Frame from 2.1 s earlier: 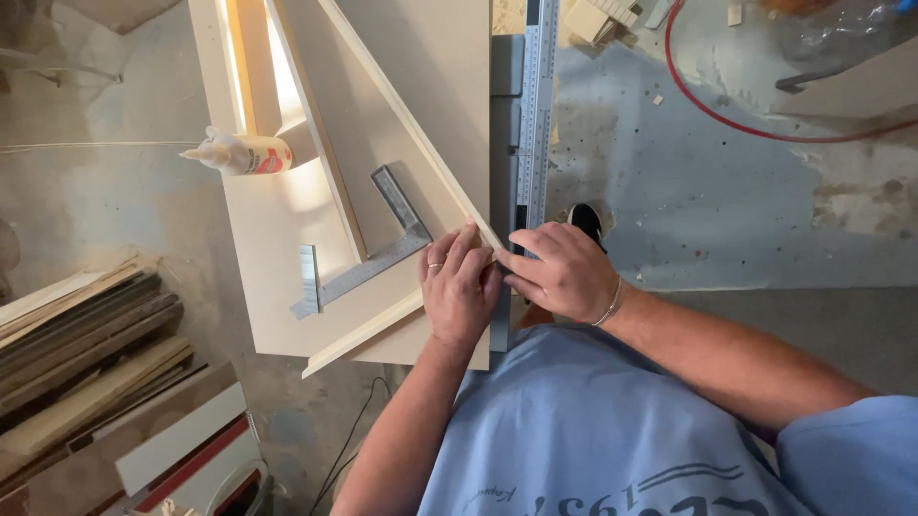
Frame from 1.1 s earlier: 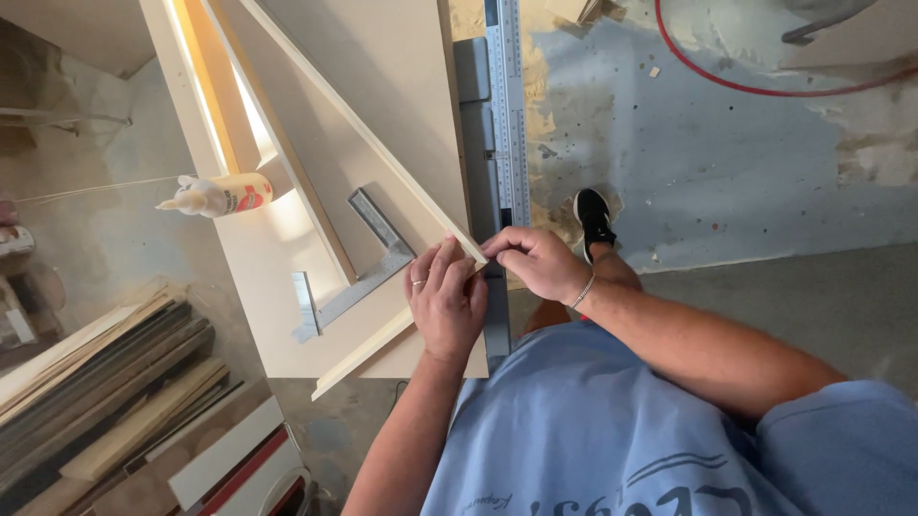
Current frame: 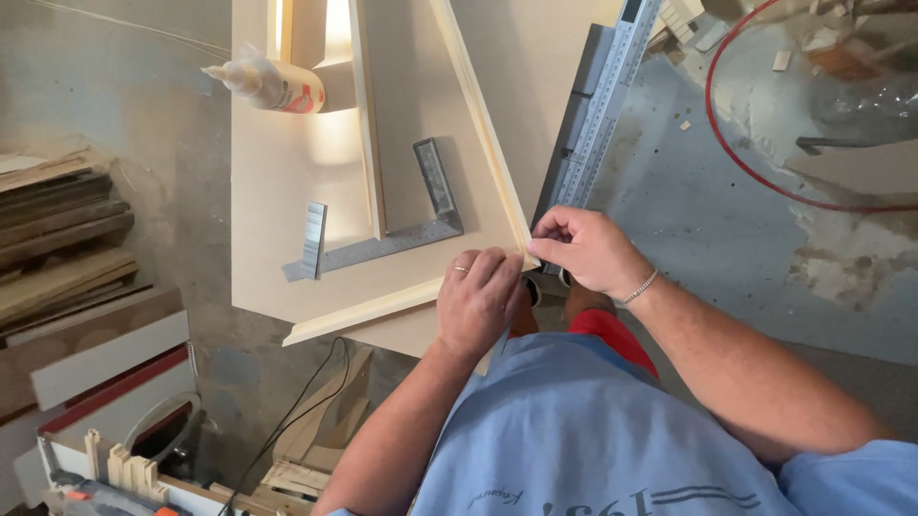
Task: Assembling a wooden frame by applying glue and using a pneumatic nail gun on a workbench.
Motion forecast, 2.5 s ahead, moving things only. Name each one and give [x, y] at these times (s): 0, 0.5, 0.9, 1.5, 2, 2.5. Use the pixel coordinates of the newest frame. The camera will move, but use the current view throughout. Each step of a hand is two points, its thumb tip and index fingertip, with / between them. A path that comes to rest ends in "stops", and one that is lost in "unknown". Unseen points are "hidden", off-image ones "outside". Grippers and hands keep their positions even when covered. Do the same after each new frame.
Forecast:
L-shaped wooden frame piece: [495, 158] [502, 158] [501, 161] [487, 148] [509, 153] [609, 92]
left hand: [517, 271]/[517, 263] [518, 270]/[523, 259] [521, 277]/[524, 261] [520, 283]/[523, 268] [541, 292]/[527, 261] [758, 247]/[737, 258]
right hand: [529, 245]/[533, 240] [531, 248]/[533, 243] [537, 254]/[535, 249] [528, 266]/[536, 243] [678, 299]/[679, 281] outside

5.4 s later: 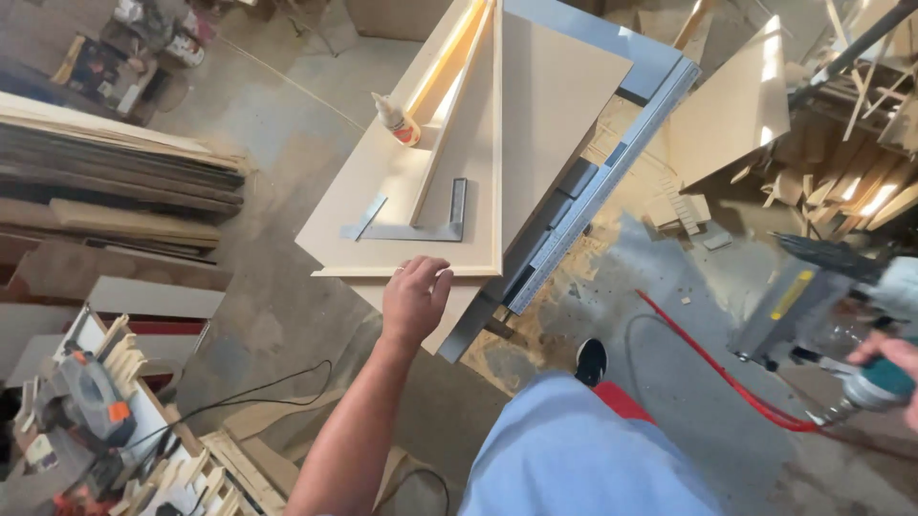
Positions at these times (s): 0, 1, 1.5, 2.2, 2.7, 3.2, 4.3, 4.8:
teal and silver pneumatic nail gun: hidden [599, 336] [587, 316] [582, 295] [587, 284] [538, 239] [534, 241] [568, 265]
red air hose: hidden [558, 515] [546, 494] [717, 376] [713, 373] [660, 371] [658, 375] [671, 378]
left hand: [452, 274]/[451, 266] [479, 262]/[497, 239] [483, 260]/[498, 241] stops

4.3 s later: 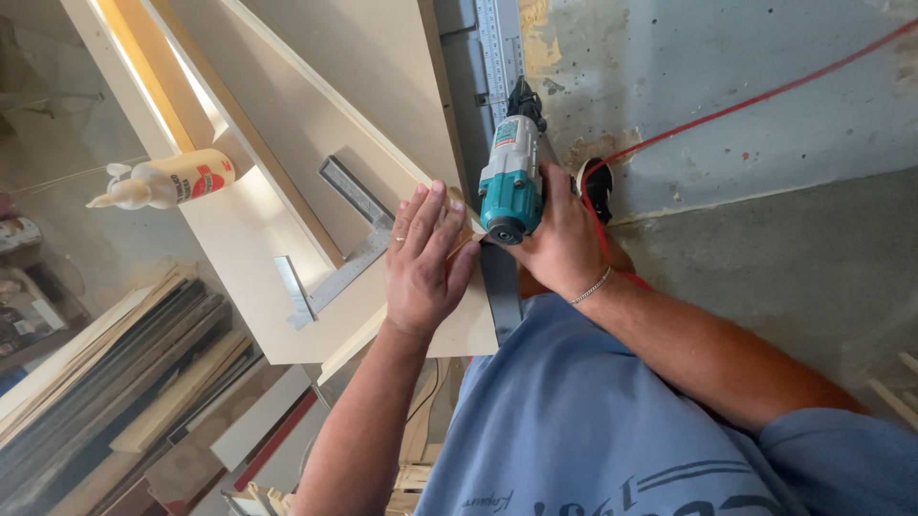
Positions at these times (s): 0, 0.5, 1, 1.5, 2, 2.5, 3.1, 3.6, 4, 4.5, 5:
teal and silver pneumatic nail gun: [514, 172] [589, 167] [647, 167] [625, 164] [625, 169] [620, 168] [629, 167] [629, 161] [642, 145] [652, 143] [622, 159]
red air hose: [739, 105] [773, 85] [804, 37] [759, 42] [752, 43] [748, 43] [760, 40] [754, 24] [719, 28] [692, 55] [691, 42]
right hand: [484, 223]/[532, 160] [561, 218]/[597, 181] [638, 179]/[621, 197] [619, 176]/[600, 202] [618, 180]/[604, 206] [613, 181]/[597, 207] [622, 175]/[601, 197] [626, 172]/[591, 180] [635, 157]/[610, 170] [647, 153]/[634, 172] [620, 172]/[605, 186]

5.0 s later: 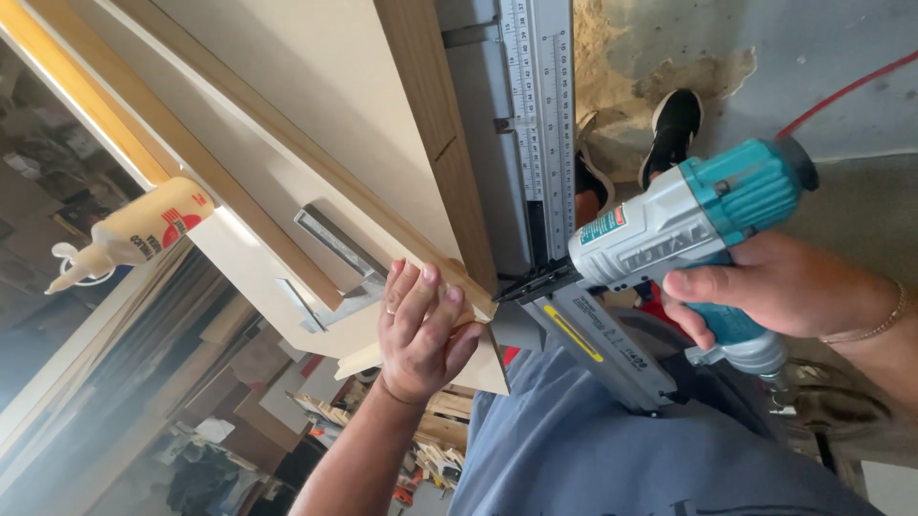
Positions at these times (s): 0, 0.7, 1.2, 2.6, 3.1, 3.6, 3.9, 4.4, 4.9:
L-shaped wooden frame piece: [390, 222] [388, 224] [389, 228] [393, 228] [359, 267] [284, 216] [300, 191] [295, 275] [314, 274]
teal and silver pneumatic nail gun: [678, 255] [669, 256] [668, 251] [783, 241] [899, 273] outside outside outside outside
red air hose: [849, 89] [891, 79] [910, 84] outside outside outside outside hidden hidden
left hand: [480, 329]/[459, 294] [479, 330]/[459, 294] [480, 331]/[459, 297] [482, 329]/[462, 293] [456, 364]/[446, 363] [465, 341]/[466, 340] [486, 324]/[477, 321] [434, 417]/[441, 415] [493, 375]/[453, 396]
right hand: [669, 282]/[646, 283] [655, 281]/[622, 282] [655, 278]/[629, 286] [763, 255]/[762, 285] [862, 305]/[864, 322] [863, 459]/outside [535, 81]/outside outside outside

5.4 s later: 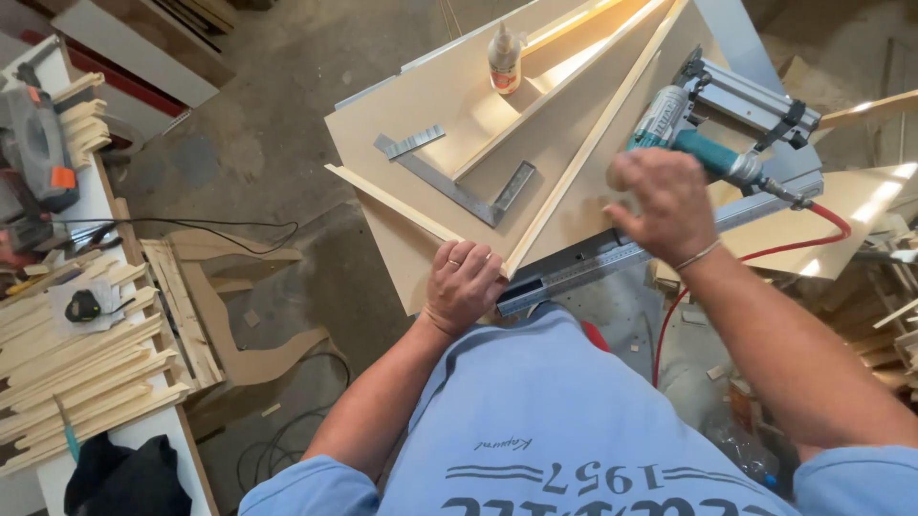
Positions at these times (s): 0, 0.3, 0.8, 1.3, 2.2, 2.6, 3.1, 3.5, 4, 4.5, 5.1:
L-shaped wooden frame piece: [564, 183] [562, 151] [443, 125] [257, 279] [256, 386] [259, 381] [219, 385] [297, 347] [313, 358] [349, 356] [284, 370]
left hand: [504, 269]/[497, 259] [484, 244]/[482, 229] [330, 218]/[297, 167] [146, 276]/[91, 206] [139, 321]/[171, 321] [147, 362]/[172, 330] [95, 333]/[157, 357] [197, 351]/[227, 343] [201, 348]/[202, 342] [190, 311]/[206, 324] [163, 328]/[165, 261]
right hand: [603, 205]/[615, 157] [529, 190]/[516, 171] [420, 139]/[362, 95] [250, 279]/[187, 220] [246, 358]/[216, 324] [258, 358]/[216, 334] [197, 367]/[180, 360] [276, 349]/[252, 334] [338, 356]/[333, 346] [327, 368]/[341, 352] [300, 375]/[346, 359]

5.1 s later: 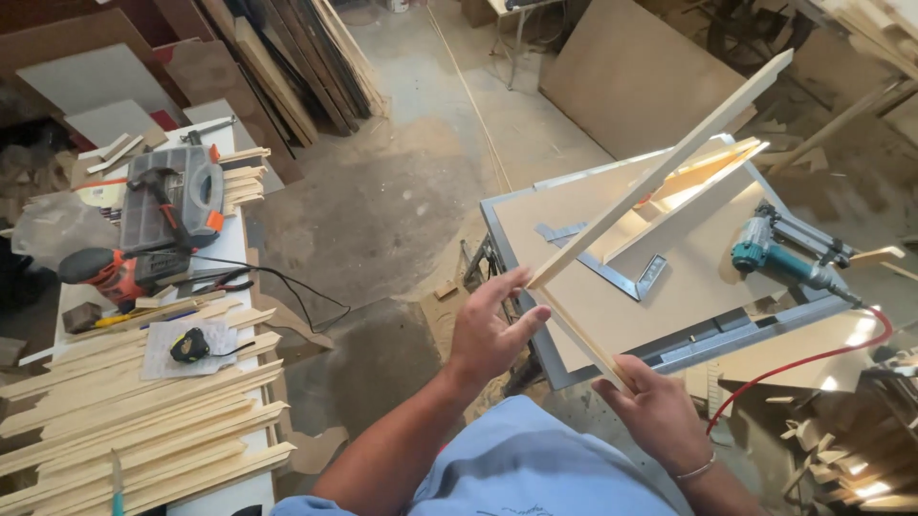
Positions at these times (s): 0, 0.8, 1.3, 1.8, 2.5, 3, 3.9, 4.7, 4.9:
L-shaped wooden frame piece: [605, 365] [639, 384] [649, 270] [671, 301] [650, 304] [560, 295] [562, 287] [547, 246] [545, 244]
left hand: [545, 308]/[521, 264] [505, 334]/[508, 333] [525, 321]/[520, 318] [537, 330]/[542, 334] [515, 241]/[517, 243] [515, 197]/[515, 202] [521, 192]/[520, 190] [615, 307]/[620, 306] [612, 309]/[619, 307]
right hand: [593, 381]/[605, 379] [627, 383]/[627, 382] [648, 295]/[664, 272] [642, 326]/[637, 327] [795, 322]/[776, 318] [666, 388]/[640, 384] [649, 390]/[656, 376] [639, 361]/[652, 361] [692, 261]/[689, 277]

